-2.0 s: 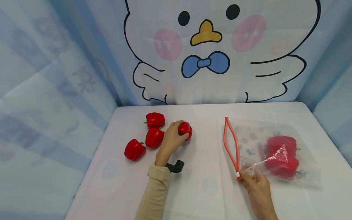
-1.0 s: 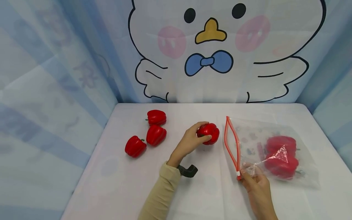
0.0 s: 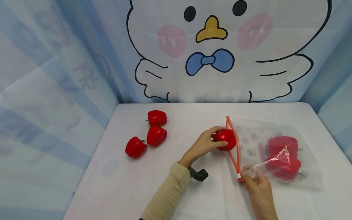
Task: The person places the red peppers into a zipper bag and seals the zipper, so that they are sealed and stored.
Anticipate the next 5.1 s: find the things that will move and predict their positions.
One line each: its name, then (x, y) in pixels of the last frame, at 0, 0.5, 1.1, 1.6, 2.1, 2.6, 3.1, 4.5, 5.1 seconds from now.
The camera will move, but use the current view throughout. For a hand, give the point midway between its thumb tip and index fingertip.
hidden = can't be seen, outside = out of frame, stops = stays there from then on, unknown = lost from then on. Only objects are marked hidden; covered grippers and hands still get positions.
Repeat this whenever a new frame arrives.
red bell pepper: (225, 140) (233, 140) (246, 140) (250, 138) (254, 138) (255, 138) (253, 138) (242, 134) (242, 134)
left hand: (227, 136) (233, 138) (245, 138) (251, 134) (257, 136) (259, 136) (253, 135) (232, 141) (224, 140)

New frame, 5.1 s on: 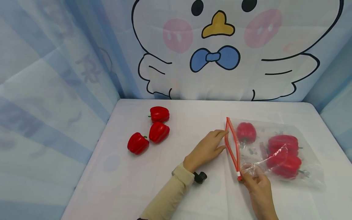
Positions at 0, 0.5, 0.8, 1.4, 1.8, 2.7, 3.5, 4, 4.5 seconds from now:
red bell pepper: (159, 133) (159, 133) (159, 133) (159, 133) (160, 132) (160, 131) (165, 130) (175, 131) (187, 133)
left hand: (227, 139) (210, 132) (197, 130) (176, 126) (166, 127) (163, 130) (167, 128) (174, 128) (185, 129)

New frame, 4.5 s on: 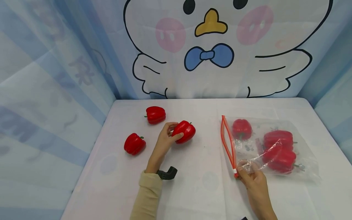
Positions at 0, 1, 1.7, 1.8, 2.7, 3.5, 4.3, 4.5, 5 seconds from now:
red bell pepper: (183, 132) (212, 137) (220, 139) (221, 140) (227, 147) (230, 143) (239, 143) (242, 143) (248, 145)
left hand: (181, 128) (211, 132) (219, 134) (220, 134) (227, 145) (227, 141) (233, 142) (235, 142) (243, 142)

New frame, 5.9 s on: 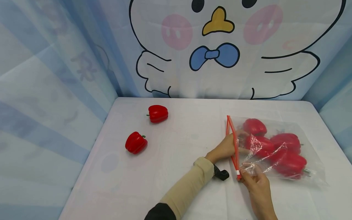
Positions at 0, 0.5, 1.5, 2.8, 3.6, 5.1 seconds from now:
red bell pepper: (260, 147) (266, 148) (267, 152) stops
left hand: (249, 143) (252, 145) (240, 147) (201, 140) (160, 134) (144, 140)

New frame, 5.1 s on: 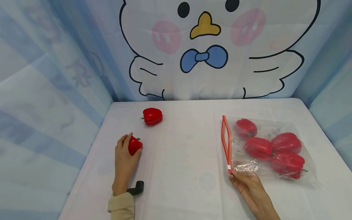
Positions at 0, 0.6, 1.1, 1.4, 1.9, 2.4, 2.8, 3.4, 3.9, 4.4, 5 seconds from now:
red bell pepper: (133, 145) (133, 146) (143, 145) (157, 142) (175, 138) (196, 136) (211, 137) (223, 139) (227, 143) (232, 148) (234, 149)
left hand: (138, 142) (139, 143) (148, 143) (162, 140) (180, 137) (200, 135) (213, 136) (224, 138) (229, 142) (231, 147) (231, 145)

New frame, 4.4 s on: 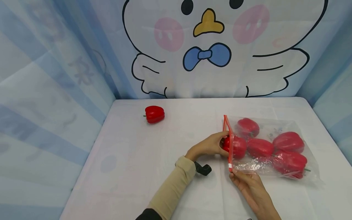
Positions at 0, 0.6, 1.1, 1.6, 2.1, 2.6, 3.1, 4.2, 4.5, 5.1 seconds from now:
red bell pepper: (234, 147) (235, 148) (235, 149) (242, 153) (249, 156) (253, 156) (252, 155) (245, 147) stops
left hand: (233, 146) (233, 144) (234, 143) (236, 147) (242, 149) (246, 150) (241, 149) (231, 142) (229, 140) (206, 119)

